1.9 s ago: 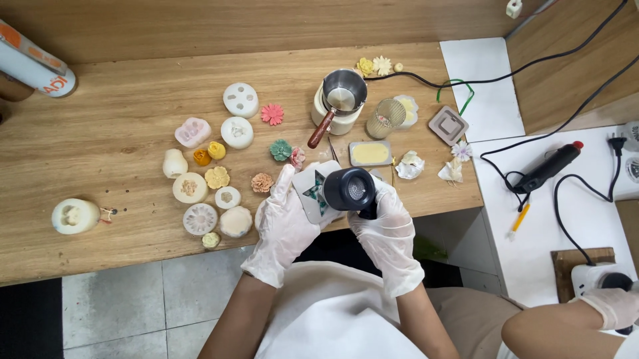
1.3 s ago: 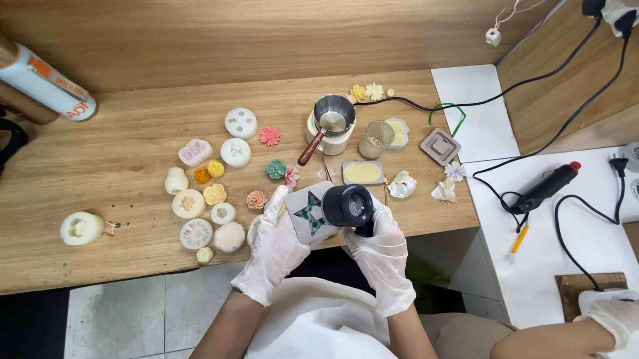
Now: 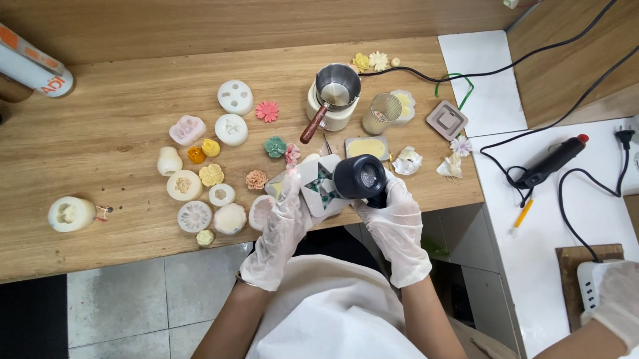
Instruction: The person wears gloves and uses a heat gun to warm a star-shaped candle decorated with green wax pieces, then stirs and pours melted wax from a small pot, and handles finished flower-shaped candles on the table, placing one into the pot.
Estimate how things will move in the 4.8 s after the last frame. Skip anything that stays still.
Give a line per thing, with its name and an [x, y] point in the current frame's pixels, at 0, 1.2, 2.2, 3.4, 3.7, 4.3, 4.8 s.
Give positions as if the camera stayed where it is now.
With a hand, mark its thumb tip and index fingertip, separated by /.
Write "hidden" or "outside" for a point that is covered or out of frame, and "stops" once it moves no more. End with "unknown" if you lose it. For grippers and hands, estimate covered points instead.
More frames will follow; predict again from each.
grey star mold with green wax pieces: [321, 185] [321, 212] [317, 205] [315, 188] [319, 190] [326, 193] [323, 188]
dark blue handheld heat gun: [364, 182] [340, 196] [351, 189] [360, 195] [375, 191] [367, 188] [349, 192]
left hand: [298, 176]/[317, 158] [297, 182]/[315, 180] [299, 182]/[319, 177] [311, 185]/[307, 172] [302, 178]/[306, 171] [315, 188]/[319, 180] [313, 181]/[321, 176]
right hand: [354, 200]/[373, 170] [342, 217]/[343, 175] [346, 204]/[357, 172] [352, 213]/[369, 181] [358, 210]/[376, 183] [351, 208]/[361, 186] [339, 211]/[356, 178]

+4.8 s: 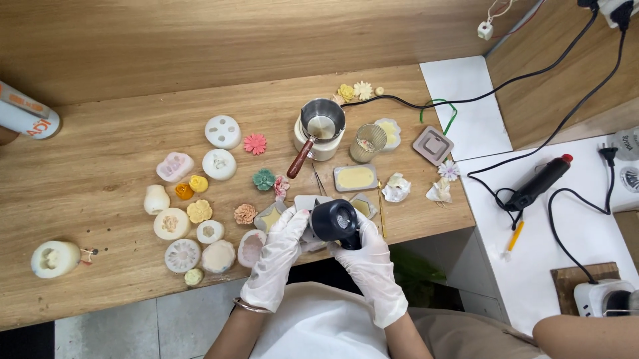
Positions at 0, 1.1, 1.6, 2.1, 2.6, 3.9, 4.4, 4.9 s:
dark blue handheld heat gun: [338, 224] [335, 223] [348, 228] [354, 230] [351, 231] [354, 230] [355, 230] [365, 226]
left hand: [303, 214]/[312, 207] [310, 214]/[308, 205] [289, 214]/[296, 208] [291, 219]/[298, 216] [290, 218]/[297, 215] [289, 217]/[297, 212] [291, 217]/[297, 211] [295, 213]/[303, 207]
right hand: [330, 244]/[345, 209] [335, 239]/[351, 199] [331, 248]/[361, 198] [343, 250]/[369, 205] [345, 252]/[370, 206] [347, 253]/[367, 210] [349, 253]/[369, 211] [353, 248]/[375, 207]

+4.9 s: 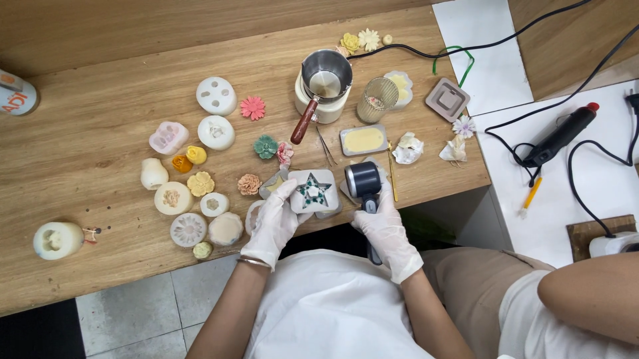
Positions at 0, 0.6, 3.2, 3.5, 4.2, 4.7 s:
grey star mold with green wax pieces: [313, 190] [311, 146] [313, 159] stops
dark blue handheld heat gun: [366, 192] [434, 157] [429, 166] stops
left hand: [291, 182]/[299, 175] [296, 145]/[298, 144] unknown
right hand: [355, 215]/[377, 171] [418, 176]/[432, 158] [323, 142]/[333, 125] [325, 143]/[334, 124] [321, 151]/[331, 134] [319, 127]/[310, 132]

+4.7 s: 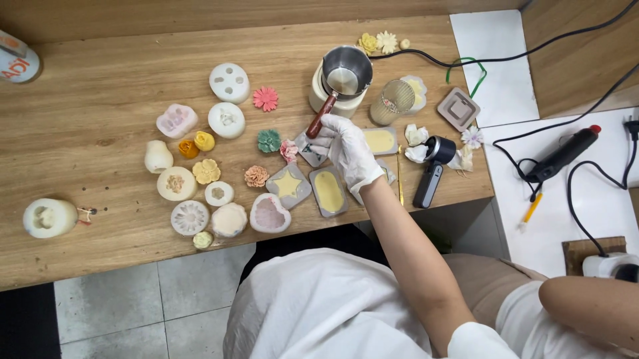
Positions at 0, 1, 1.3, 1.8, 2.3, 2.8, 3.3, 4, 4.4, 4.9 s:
small steel pot with wooden handle: [346, 73] [343, 74] [333, 86] [310, 131] [302, 137] [311, 141] stops
thin gold spoon: [400, 177] [400, 177] [402, 174] [361, 144] [336, 156] [339, 159] [341, 165] [349, 166] [335, 175] [349, 159]
left hand: [124, 237]/[142, 205] [334, 105]/[337, 133] [324, 126]/[325, 153] [303, 174]/[304, 182] [299, 179]/[295, 178] [304, 190]/[300, 188] [304, 186]/[298, 192] stops
right hand: [326, 115]/[316, 119] [398, 198]/[406, 198] [398, 196]/[403, 199] [382, 166]/[380, 160] [351, 184]/[351, 173] [350, 184]/[352, 174] [350, 198]/[351, 184] [353, 196]/[356, 185] [342, 194]/[342, 189] [362, 178]/[352, 173]

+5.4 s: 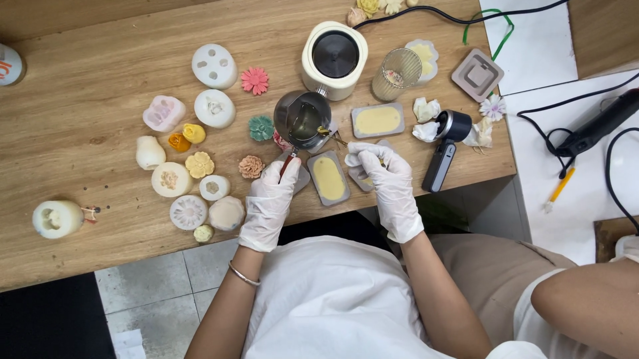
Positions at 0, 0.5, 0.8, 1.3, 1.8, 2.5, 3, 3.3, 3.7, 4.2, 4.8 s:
small steel pot with wooden handle: [303, 119] [288, 111] [284, 110] [287, 113] [292, 114] [294, 115] [296, 117] [296, 116] [295, 117] [299, 119] [297, 109]
thin gold spoon: [339, 141] [329, 125] [325, 125] [320, 125] [317, 122] [327, 126] [322, 139] [321, 137] [321, 138] [317, 137] [316, 118]
left hand: [298, 163]/[293, 169] [285, 155]/[278, 159] [282, 154]/[276, 156] [285, 154]/[279, 161] [287, 157]/[282, 162] [290, 158]/[284, 162] [290, 158]/[286, 164] [290, 158]/[286, 163] [291, 158]/[285, 163] [292, 158]/[287, 164] [291, 150]/[288, 158]
right hand: [364, 155]/[354, 148] [355, 136]/[343, 129] [350, 133]/[339, 127] [344, 130]/[334, 124] [342, 129]/[330, 123] [358, 130]/[343, 125] [353, 136]/[338, 135] [353, 135]/[338, 133] [351, 137]/[335, 136] [330, 146]/[327, 136] [332, 104]/[332, 108]

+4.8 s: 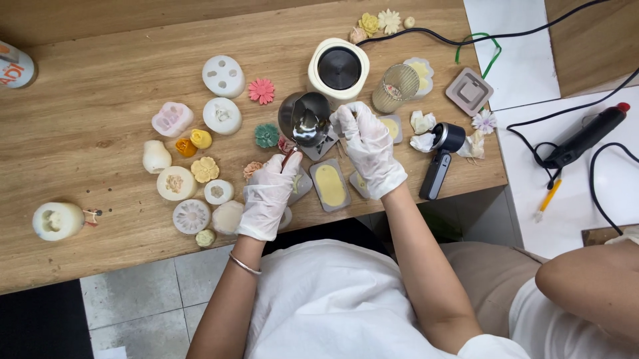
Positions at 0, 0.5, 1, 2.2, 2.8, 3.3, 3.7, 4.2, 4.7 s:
dark blue handheld heat gun: [444, 153] [444, 153] [444, 153] [444, 153] [458, 144] [453, 141] [394, 105] [363, 99] [356, 105]
small steel pot with wooden handle: [305, 119] [314, 90] [301, 81] [293, 70] [297, 77] [299, 78] [303, 83] [308, 92] [307, 92]
thin gold spoon: [329, 123] [352, 58] [364, 76] [374, 143] [351, 150] stops
left hand: [298, 157]/[293, 165] [288, 120]/[288, 144] [272, 125]/[261, 158] [272, 114]/[273, 143] [276, 118]/[275, 146] [281, 118]/[279, 148] [287, 120]/[286, 147] [293, 125]/[290, 151] [291, 125]/[290, 152]
right hand: [340, 113]/[338, 117] [374, 23]/[355, 42] [423, 40]/[392, 54] [398, 157]/[387, 149] [436, 141]/[466, 139] [423, 142]/[441, 135] [387, 126]/[405, 98] [361, 124]/[387, 91] [359, 126]/[378, 94]

